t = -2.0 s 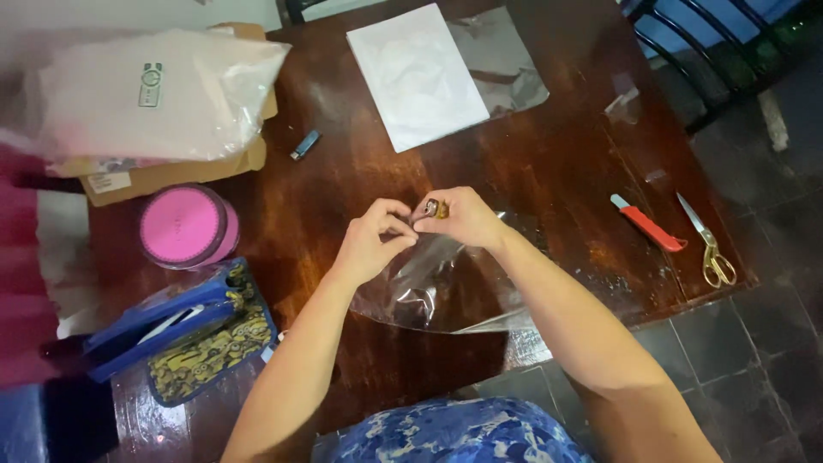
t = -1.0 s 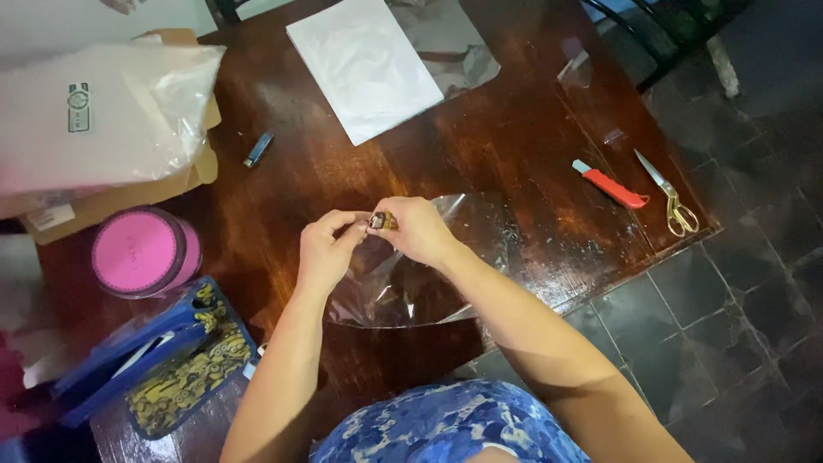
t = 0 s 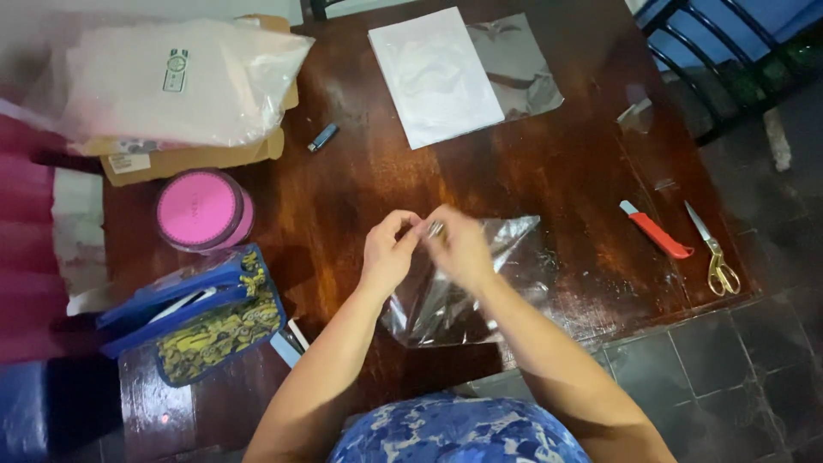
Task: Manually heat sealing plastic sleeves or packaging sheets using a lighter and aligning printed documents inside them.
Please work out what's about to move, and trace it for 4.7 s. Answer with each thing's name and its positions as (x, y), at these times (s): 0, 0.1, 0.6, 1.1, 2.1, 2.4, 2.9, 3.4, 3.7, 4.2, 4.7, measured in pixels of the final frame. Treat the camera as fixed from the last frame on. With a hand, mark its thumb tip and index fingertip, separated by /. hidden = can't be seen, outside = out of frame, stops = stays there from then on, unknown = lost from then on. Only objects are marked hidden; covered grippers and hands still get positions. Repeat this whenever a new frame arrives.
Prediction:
clear plastic sleeve: (450, 293) (477, 279) (451, 278) (450, 276) (455, 274) (460, 274) (470, 270) (463, 285) (459, 291) (456, 283) (461, 282)
yellow lighter: (436, 230) (453, 215) (454, 226) (454, 225) (465, 223) (474, 220) (517, 230) (563, 241) stops
left hand: (420, 227)/(419, 224) (420, 226)/(420, 225) (426, 229)/(428, 224) (433, 229)/(427, 219) (426, 230)/(430, 226) (430, 231)/(428, 232) (447, 244)/(435, 244) (423, 239)/(425, 233) (432, 244)/(432, 238) (435, 242)/(436, 237) (436, 240)/(439, 234)
right hand: (424, 220)/(432, 218) (431, 219)/(439, 219) (436, 226)/(441, 219) (437, 231)/(443, 225) (443, 226)/(448, 219) (454, 224)/(459, 210) (512, 229)/(535, 199) (428, 245)/(434, 240) (437, 227)/(449, 234) (443, 228)/(452, 233) (448, 240)/(453, 237)

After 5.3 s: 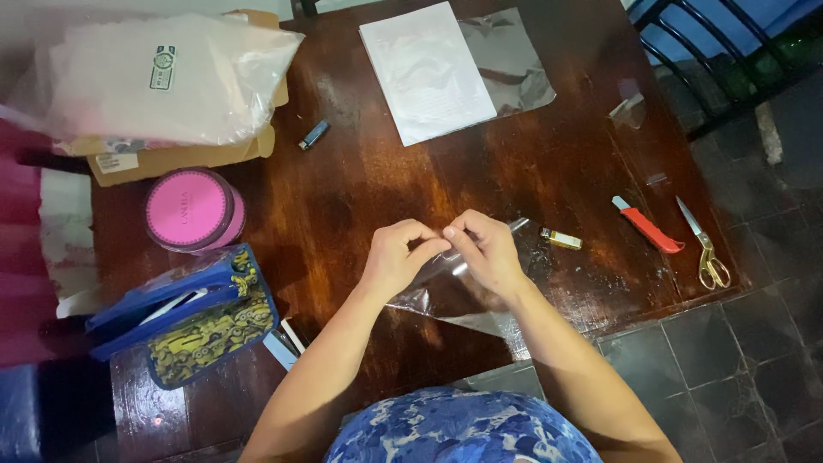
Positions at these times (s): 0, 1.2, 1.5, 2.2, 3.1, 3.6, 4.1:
clear plastic sleeve: (457, 280) (459, 283) (450, 285) (454, 284) (454, 281) (461, 281) (449, 253)
left hand: (445, 245)/(437, 241) (442, 244)/(441, 231) (447, 245)/(434, 240) (449, 249)/(421, 231) (448, 249)/(418, 247) (459, 271)/(446, 251) (385, 289)/(374, 282)
right hand: (448, 231)/(452, 238) (459, 229)/(462, 228) (458, 229)/(462, 224) (454, 247)/(444, 238) (490, 235)/(484, 229) (476, 245)/(481, 232) (500, 212)/(510, 199)

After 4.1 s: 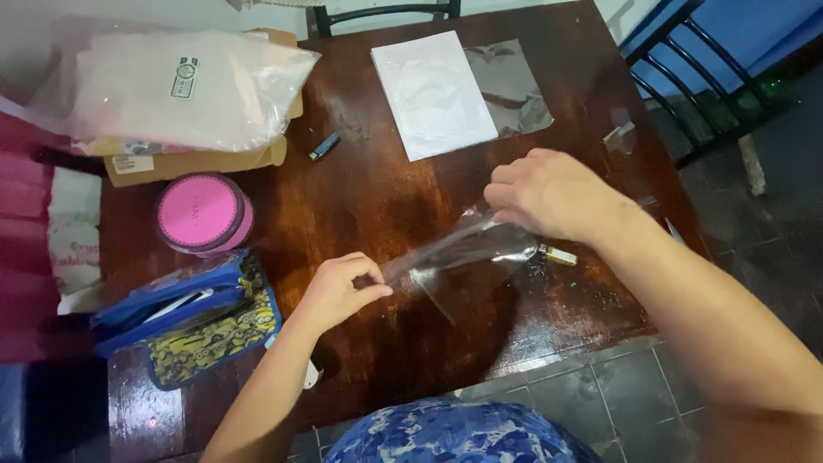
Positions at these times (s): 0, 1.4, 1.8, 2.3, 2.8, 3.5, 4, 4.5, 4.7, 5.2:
clear plastic sleeve: (450, 257) (455, 243) (444, 245) (414, 248) (407, 268) (417, 296) (416, 289) stops
yellow lighter: (558, 255) (558, 255) (558, 255) (558, 255) (558, 255) (558, 255) (558, 255) (550, 233) (550, 232) (480, 207)
left hand: (387, 292)/(376, 284) (424, 206)/(426, 196) (393, 167)/(387, 153) (367, 331)/(370, 327) (392, 182)/(391, 174) (454, 212)/(457, 209) (455, 206)/(458, 202) (448, 207)/(452, 204) (449, 206)/(453, 202) (445, 204)/(445, 198)
right hand: (500, 219)/(510, 207) (483, 294)/(488, 272) (540, 252)/(548, 246) (511, 231)/(523, 233) (456, 342)/(475, 343) (456, 246)/(463, 236) (492, 251)/(504, 244) (552, 255)/(560, 222) (554, 249)/(559, 238) (483, 193)/(472, 215)

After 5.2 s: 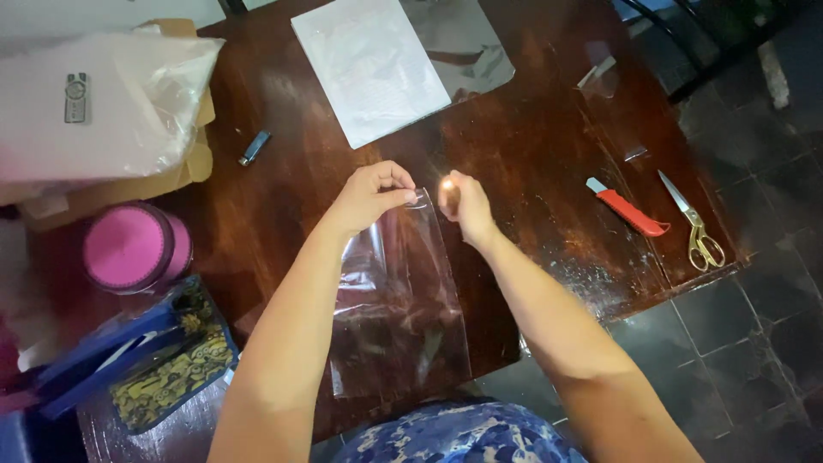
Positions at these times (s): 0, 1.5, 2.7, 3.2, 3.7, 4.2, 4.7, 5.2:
clear plastic sleeve: (396, 293) (416, 272) (383, 268) (406, 284) (403, 282) (404, 279) (408, 272) (407, 271)
yellow lighter: (449, 195) (456, 199) (456, 355) (474, 217) (445, 203) (464, 234) (473, 258) (468, 230)
left hand: (412, 195)/(411, 187) (401, 189)/(395, 182) (416, 164)/(417, 159) (420, 181)/(424, 175) (415, 181)/(418, 174) (414, 177)/(414, 171) (411, 172)/(410, 168) (408, 171)/(409, 167)
right hand: (456, 173)/(447, 199) (468, 176)/(443, 205) (426, 365)/(450, 349) (474, 195)/(468, 219) (452, 186)/(442, 204) (468, 219)/(459, 230) (475, 249)/(466, 256) (466, 215)/(456, 225)

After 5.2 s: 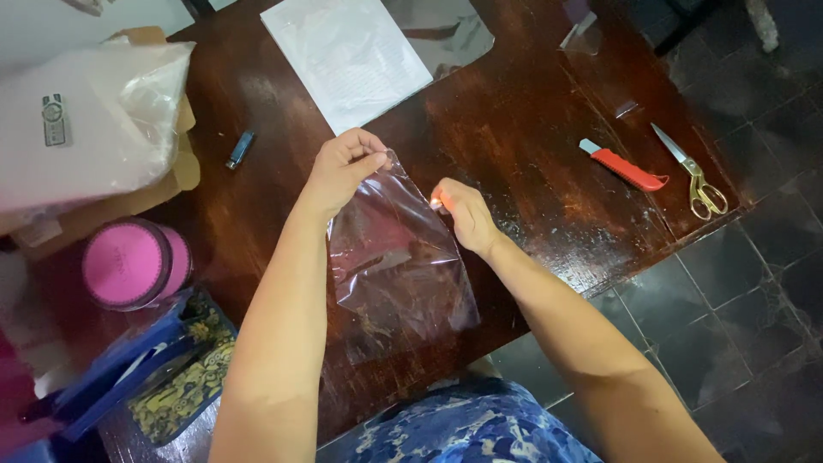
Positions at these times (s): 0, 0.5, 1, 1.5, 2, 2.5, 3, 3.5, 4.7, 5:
clear plastic sleeve: (392, 257) (397, 261) (399, 255) (387, 235) (374, 230) (371, 265) (314, 286) (366, 292) (386, 296) (386, 297)
yellow lighter: (440, 206) (467, 255) (459, 241) (477, 285) (462, 280) (424, 301) (432, 283) (440, 297) (435, 235) (426, 222)
left hand: (382, 156)/(382, 152) (382, 154)/(383, 150) (379, 154)/(380, 149) (391, 125)/(386, 112) (433, 332)/(437, 295) (370, 327)/(366, 320) (338, 232)/(339, 236) (385, 222)/(384, 219) (402, 224)/(401, 228) (400, 222)/(400, 228)
right hand: (445, 194)/(438, 205) (474, 246)/(468, 252) (468, 236)/(463, 241) (456, 290)/(468, 289) (441, 287)/(451, 285) (415, 287)/(406, 273) (402, 294)/(398, 290) (417, 314)/(415, 312) (437, 215)/(433, 242) (431, 203)/(427, 233)

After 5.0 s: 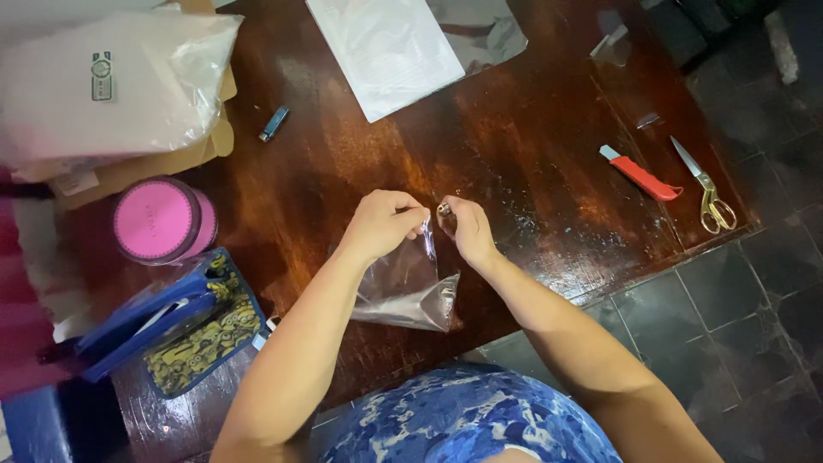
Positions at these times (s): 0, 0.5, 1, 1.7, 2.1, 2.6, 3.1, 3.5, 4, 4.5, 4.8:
yellow lighter: (446, 215) (450, 217) (436, 246) (447, 210) (454, 218) (447, 224) (434, 219) (451, 217) (442, 231) (442, 257) (449, 243)
left hand: (424, 212)/(423, 218) (421, 212)/(420, 219) (421, 211)/(418, 219) (423, 214)/(421, 218) (422, 214)/(419, 213) (416, 215)/(416, 218) (416, 217)/(417, 220) (418, 214)/(416, 219) (411, 207)/(411, 211) stops
right hand: (453, 197)/(446, 226) (458, 197)/(446, 223) (440, 232)/(439, 251) (459, 190)/(442, 209) (428, 225)/(428, 226) (448, 204)/(439, 227) (440, 202)/(427, 220) (463, 196)/(444, 221) (448, 212)/(438, 234) (449, 239)/(445, 256) (424, 258)/(444, 244)

